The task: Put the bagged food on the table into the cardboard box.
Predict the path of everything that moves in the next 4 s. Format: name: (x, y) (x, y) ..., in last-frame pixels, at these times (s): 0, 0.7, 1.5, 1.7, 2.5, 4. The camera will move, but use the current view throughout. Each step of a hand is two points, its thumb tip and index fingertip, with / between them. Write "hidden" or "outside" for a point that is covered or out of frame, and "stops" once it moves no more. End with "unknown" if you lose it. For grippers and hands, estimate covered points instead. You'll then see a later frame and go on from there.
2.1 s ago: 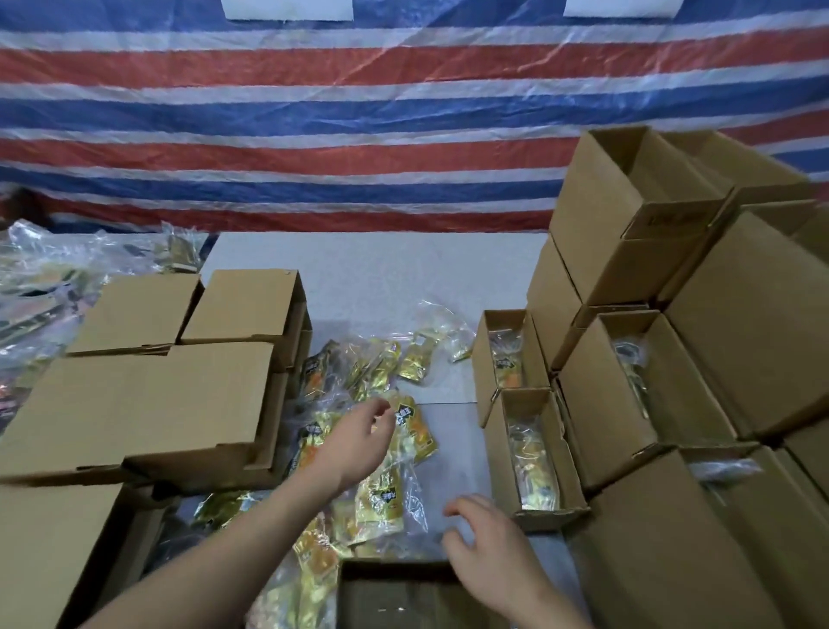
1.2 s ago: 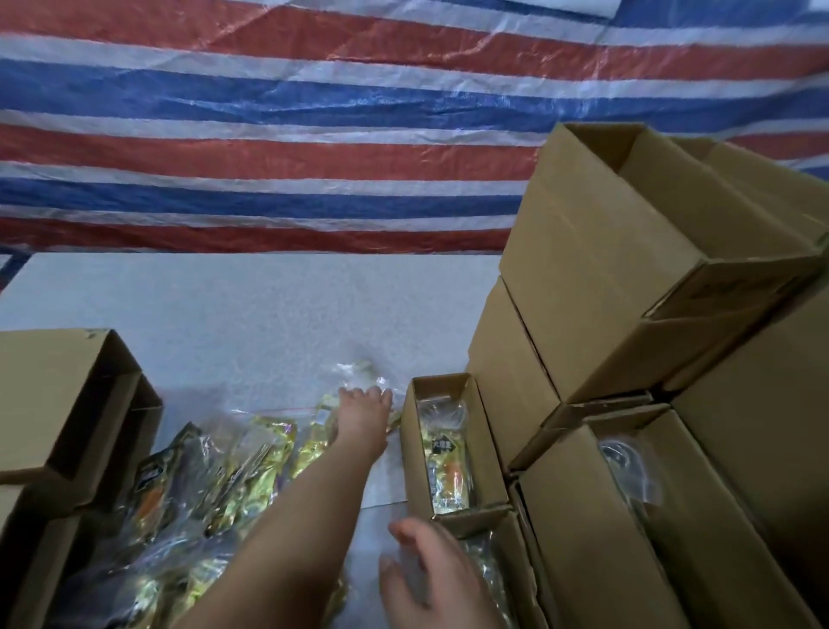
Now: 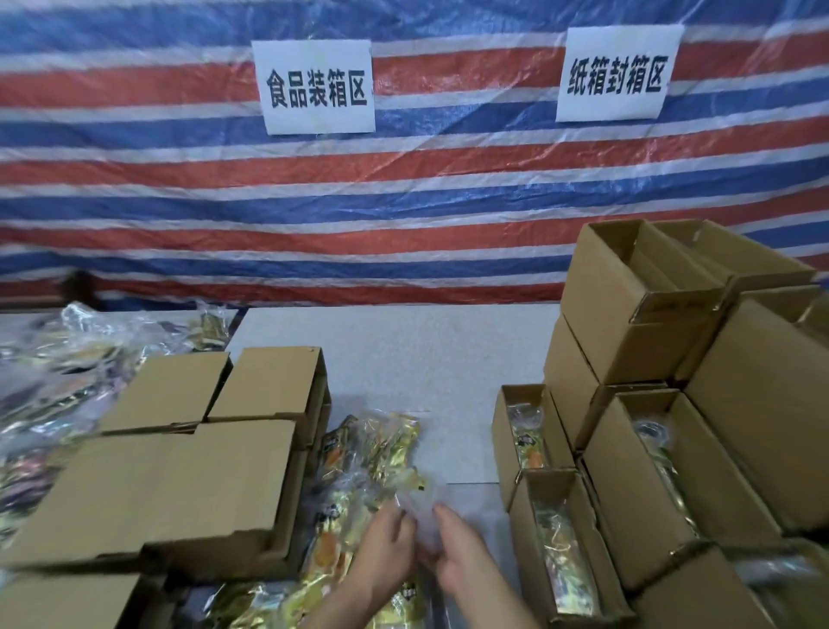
clear bag of gold snack packets: (417, 519) (425, 516) (490, 508) (517, 592) outside outside
left hand: (406, 521)/(424, 529) (425, 468)/(445, 489) (456, 484)/(483, 478) (436, 576)/(450, 546) outside outside
right hand: (425, 510)/(409, 516) (433, 499)/(419, 507) (469, 533)/(456, 468) outside/(479, 551) outside outside

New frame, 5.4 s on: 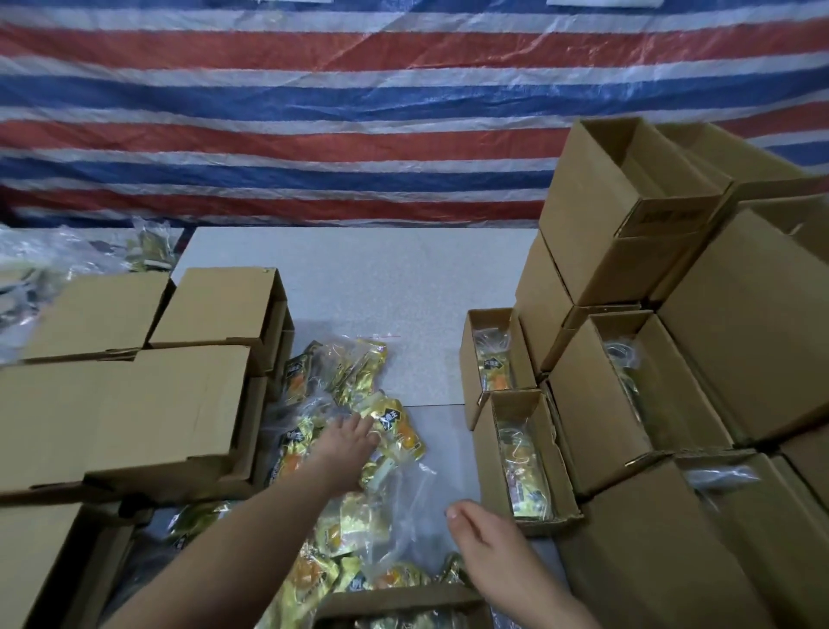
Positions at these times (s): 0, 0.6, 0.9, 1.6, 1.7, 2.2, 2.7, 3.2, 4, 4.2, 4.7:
small open cardboard box: (404, 610) (404, 610) (404, 610) (404, 610) (404, 610) outside outside outside outside outside outside
clear bag of gold snack packets: (356, 454) (411, 380) (419, 404) (426, 551) (385, 591) outside outside outside outside outside outside
left hand: (366, 484)/(376, 422) (417, 430)/(400, 435) (414, 370)/(445, 414) (346, 570)/(344, 515) (336, 611)/(334, 562) (328, 612)/(334, 578) (338, 605)/(343, 583) (335, 606)/(345, 588) (331, 601)/(339, 583) (378, 580)/(365, 541) outside
right hand: (448, 507)/(452, 536) (379, 399)/(426, 329) (364, 447)/(382, 342) (391, 622)/(388, 491) outside/(367, 540) outside outside outside (429, 598)/(425, 609) (474, 596)/(482, 617) outside

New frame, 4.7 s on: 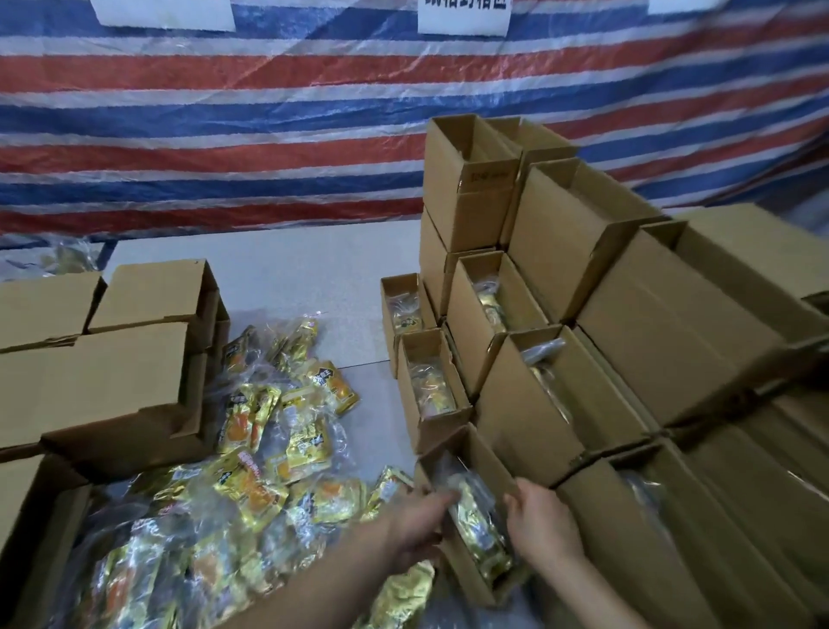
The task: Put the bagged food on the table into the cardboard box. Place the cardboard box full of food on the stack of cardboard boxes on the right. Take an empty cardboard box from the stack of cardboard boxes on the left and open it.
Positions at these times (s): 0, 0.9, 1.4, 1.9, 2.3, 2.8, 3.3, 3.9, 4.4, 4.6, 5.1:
small open cardboard box: (473, 516) (468, 478) (456, 468) stops
small open cardboard box: (117, 389) (117, 389) (117, 389) (117, 389) (121, 386) (130, 391) (231, 383) (287, 473) (320, 542) (328, 545) (341, 543)
clear bag of gold snack packets: (474, 521) (463, 486) (469, 474) stops
left hand: (457, 491)/(454, 500) (447, 448)/(457, 471) (363, 483)/(373, 494) (274, 462)/(286, 469) (202, 378)/(144, 343) (172, 387)/(147, 362) (153, 332)/(169, 327) (225, 419)/(236, 428) (264, 511)/(283, 489) (267, 507)/(288, 490) (286, 464)/(296, 467)
right hand: (506, 491)/(504, 500) (487, 475)/(502, 446) (423, 457)/(414, 440) (349, 478)/(345, 469) (309, 443)/(307, 426) (300, 435)/(299, 417) (272, 309)/(281, 276) (321, 399)/(315, 401) (362, 473)/(362, 484) (367, 477)/(367, 484) (357, 484)/(365, 475)

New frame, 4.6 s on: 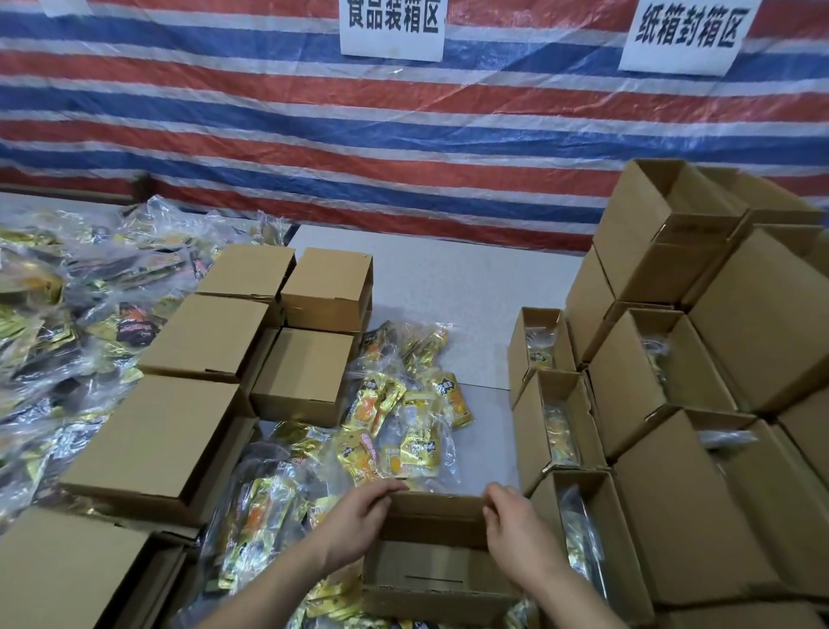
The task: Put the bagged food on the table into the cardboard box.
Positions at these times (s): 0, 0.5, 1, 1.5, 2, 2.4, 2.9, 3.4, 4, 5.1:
small open cardboard box: (438, 555) (452, 559) (458, 539) (458, 539) (458, 539) (458, 539) (458, 539) (458, 539) (451, 577) (455, 562)
clear bag of gold snack packets: (420, 438) (420, 438) (424, 430) (441, 405) (486, 349) (530, 386) (535, 420) (521, 416) (465, 520) (436, 565)
left hand: (390, 494)/(410, 486) (413, 461)/(419, 467) (448, 427)/(401, 403) (454, 407)/(426, 396) (501, 351)/(498, 336) (526, 356)/(509, 333) (501, 321)/(499, 335) (519, 312)/(511, 301) (422, 491)/(398, 460) (397, 517)/(405, 522)
right hand: (484, 503)/(483, 510) (476, 507)/(482, 500) (499, 452)/(503, 448) (505, 428)/(505, 431) (502, 316)/(456, 325) (511, 339)/(474, 339) (525, 364)/(470, 373) (524, 396)/(480, 384) (502, 541)/(460, 493) (454, 579)/(466, 586)

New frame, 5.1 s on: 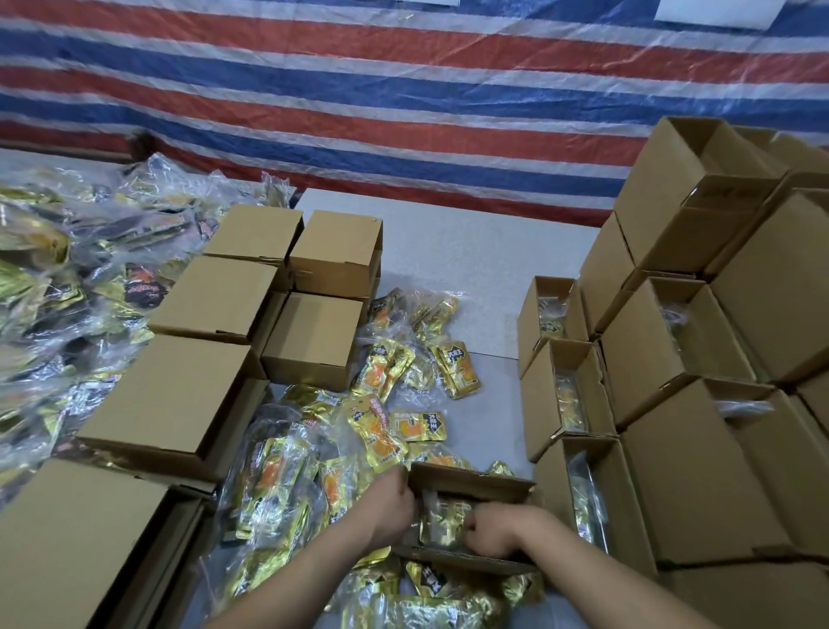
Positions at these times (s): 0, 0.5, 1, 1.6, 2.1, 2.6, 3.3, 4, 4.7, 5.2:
small open cardboard box: (466, 519) (463, 520) (465, 515) (474, 483) hidden hidden hidden (471, 516) (463, 514) (462, 510)
clear bag of gold snack packets: (446, 523) (428, 518) (440, 522) (466, 521) (466, 521) (466, 521) (466, 521) (466, 521) hidden hidden
clear bag of gold snack packets: (455, 367) (455, 367) (455, 367) (455, 367) (451, 366) (470, 315) (529, 300) (497, 430) (434, 509) (442, 513)
left hand: (409, 477)/(417, 481) (412, 482)/(421, 476) (418, 481)/(415, 466) (440, 378)/(468, 347) (463, 374)/(479, 358) (467, 329)/(467, 300) (531, 232)/(536, 271) (435, 467)/(430, 437) (424, 456)/(428, 463) (421, 456)/(428, 457)
right hand: (463, 535)/(474, 542) (429, 518)/(427, 531) (448, 500)/(465, 527) (510, 373)/(505, 369) (512, 371)/(508, 371) (523, 354)/(514, 355) (518, 256)/(498, 267) (486, 463)/(470, 395) (424, 535)/(424, 482) (440, 523)/(447, 536)

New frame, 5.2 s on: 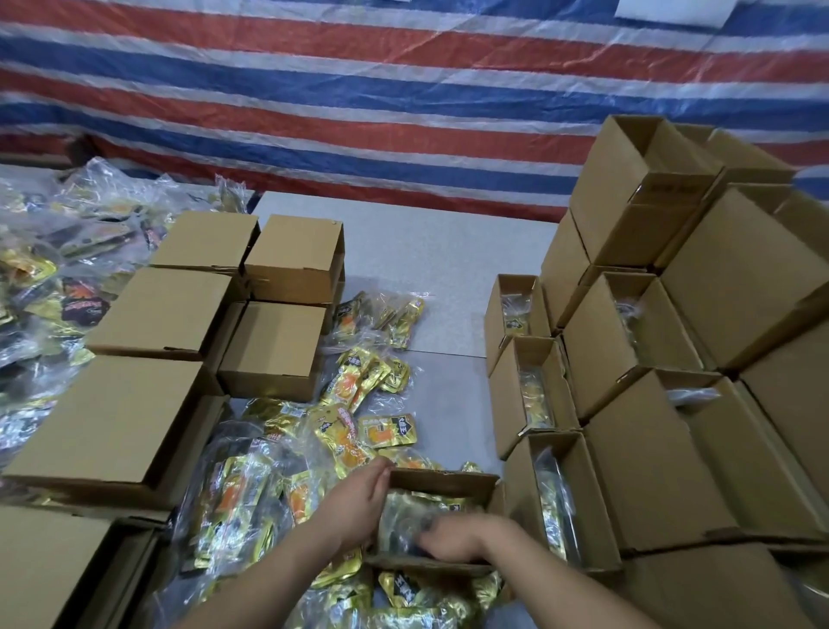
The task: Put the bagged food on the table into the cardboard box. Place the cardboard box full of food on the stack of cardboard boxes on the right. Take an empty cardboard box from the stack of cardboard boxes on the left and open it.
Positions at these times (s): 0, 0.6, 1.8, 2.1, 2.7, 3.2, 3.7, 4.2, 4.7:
small open cardboard box: (431, 519) (433, 523) (517, 490) outside outside outside outside hidden hidden
clear bag of gold snack packets: (412, 523) (415, 522) (514, 494) outside outside outside hidden hidden hidden
left hand: (389, 466)/(397, 466) (389, 464)/(397, 467) (475, 463)/(467, 514) (525, 586)/outside outside outside (471, 517)/(461, 541) (359, 442)/(359, 449) (370, 378)/(358, 376)
right hand: (410, 533)/(418, 545) (420, 488)/(429, 510) (561, 464)/(559, 457) (625, 609)/outside outside outside (556, 546)/(552, 527) (455, 440)/(456, 426) (417, 384)/(427, 363)

